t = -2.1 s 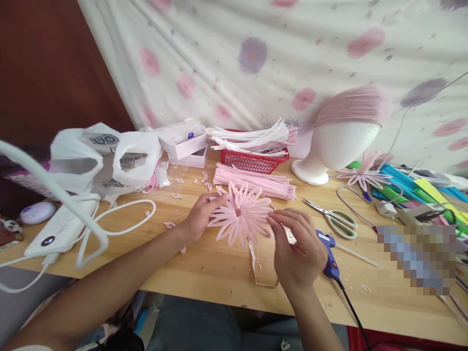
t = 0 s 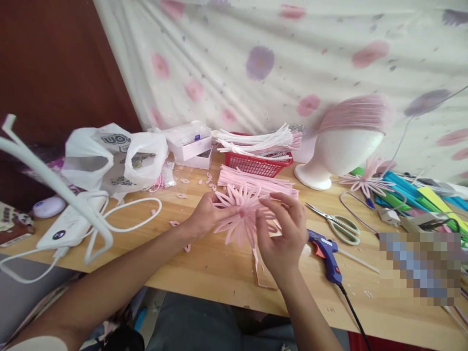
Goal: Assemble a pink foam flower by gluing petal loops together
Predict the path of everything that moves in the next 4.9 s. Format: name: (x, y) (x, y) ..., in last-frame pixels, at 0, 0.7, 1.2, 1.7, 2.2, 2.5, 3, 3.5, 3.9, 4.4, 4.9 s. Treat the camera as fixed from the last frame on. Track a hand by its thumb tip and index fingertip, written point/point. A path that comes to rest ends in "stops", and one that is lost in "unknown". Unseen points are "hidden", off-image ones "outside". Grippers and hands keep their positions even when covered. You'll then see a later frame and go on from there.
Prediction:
pink looped-petal flower: (241, 213) (191, 161) (221, 193) stops
small pink petal loop: (187, 248) (187, 248) (209, 235) (229, 235) stops
small pink petal loop: hidden (203, 222) (220, 220) (245, 217) (229, 191) (230, 192) (229, 188) (228, 188) (229, 188) (248, 221) (245, 232)
left hand: (246, 209)/(240, 206) (197, 159)/(191, 155) (223, 197)/(219, 190) (224, 197)/(220, 193) (226, 197)/(222, 192) (226, 195)/(221, 191) (225, 194)/(222, 191) (224, 194)/(223, 192) (224, 194)/(223, 192) (222, 192)/(217, 192) (221, 192)/(218, 191)
right hand: (262, 210)/(259, 202) (204, 222)/(201, 222) (214, 236)/(213, 243) (245, 218)/(244, 220) (234, 193)/(231, 186) (237, 192)/(234, 190) (236, 189)/(231, 183) (236, 188)/(231, 177) (236, 188)/(230, 177) (253, 216)/(253, 211) (253, 230)/(249, 231)

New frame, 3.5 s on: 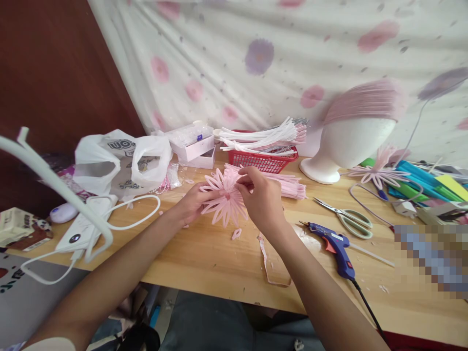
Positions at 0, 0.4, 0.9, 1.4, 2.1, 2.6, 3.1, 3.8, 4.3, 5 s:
blue hot glue gun: (335, 245) (335, 245) (335, 245) (335, 245) (335, 245) (336, 240) (347, 231) (260, 212) (257, 210) (257, 213)
small pink petal loop: (233, 186) (234, 186) (255, 219) (253, 230) (252, 229) (252, 229) (252, 229) (252, 229) hidden hidden
right hand: (242, 186)/(236, 176) (241, 186)/(235, 176) (260, 214)/(260, 208) (261, 227)/(257, 228) (343, 249)/(346, 249) (341, 251)/(342, 249) (322, 233)/(319, 229) (253, 218)/(254, 229) stops

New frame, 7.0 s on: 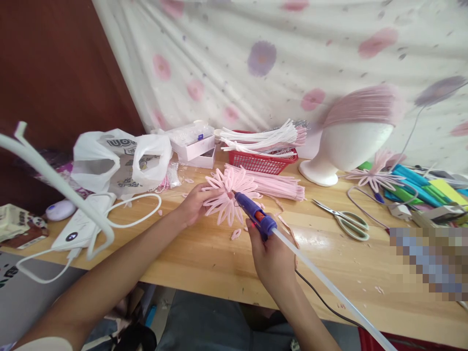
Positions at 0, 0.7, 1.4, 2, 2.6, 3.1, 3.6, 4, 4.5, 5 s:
blue hot glue gun: (257, 215) (257, 210) (256, 215) (254, 214) (257, 216) (283, 220) (347, 239) (332, 237) stops
right hand: (251, 219)/(254, 228) (251, 216)/(254, 227) (251, 220)/(253, 229) (251, 219)/(252, 228) (251, 220)/(254, 230) (273, 226)/(267, 225) (331, 239)/(336, 245) (322, 242)/(328, 245) (356, 273)/(368, 278) (242, 231)/(237, 232)

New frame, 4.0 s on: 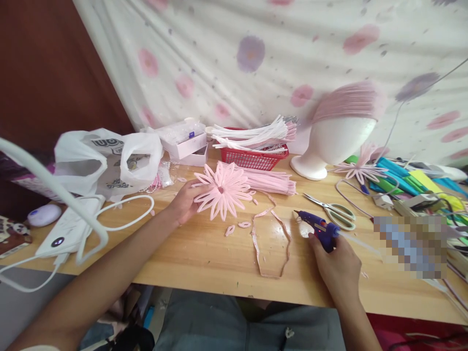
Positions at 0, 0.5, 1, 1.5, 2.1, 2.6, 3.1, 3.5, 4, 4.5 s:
small pink petal loop: (230, 230) (230, 230) (230, 231) (238, 220) (226, 182) stops
right hand: (313, 234)/(319, 237) (344, 262)/(355, 265) (236, 227)/(231, 228) (243, 218)/(235, 221) (240, 183)/(228, 182) (235, 182)/(237, 179) stops

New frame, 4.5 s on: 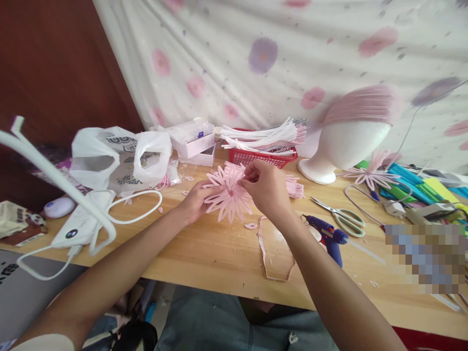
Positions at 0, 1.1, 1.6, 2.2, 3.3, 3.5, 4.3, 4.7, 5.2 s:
pink looped-petal flower: (230, 193) (230, 191) (228, 189) stops
right hand: (245, 182)/(245, 178) (252, 181)/(246, 186) (252, 191)/(248, 183) (254, 196)/(257, 190) (232, 180)/(229, 187) (232, 181)/(228, 186) (236, 179)/(235, 172) (236, 179)/(233, 171) (232, 181)/(233, 172)

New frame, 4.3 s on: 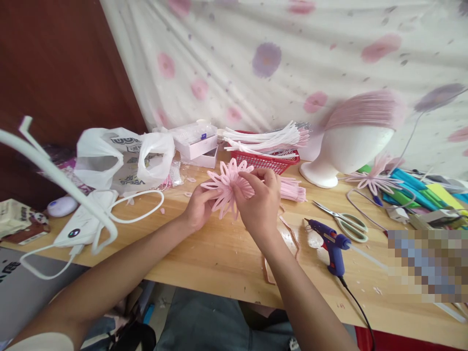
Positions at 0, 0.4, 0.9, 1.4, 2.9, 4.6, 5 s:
left hand: (226, 190)/(226, 186) (226, 190)/(227, 186) (226, 189)/(225, 186) (226, 189)/(226, 185) (225, 190)/(226, 186) (219, 185)/(223, 182) (217, 182)/(223, 181)
right hand: (239, 181)/(237, 175) (239, 181)/(236, 173) (235, 183)/(236, 174) (238, 182)/(233, 185) (236, 183)/(230, 187) (352, 279)/(363, 278) (321, 247)/(330, 253)

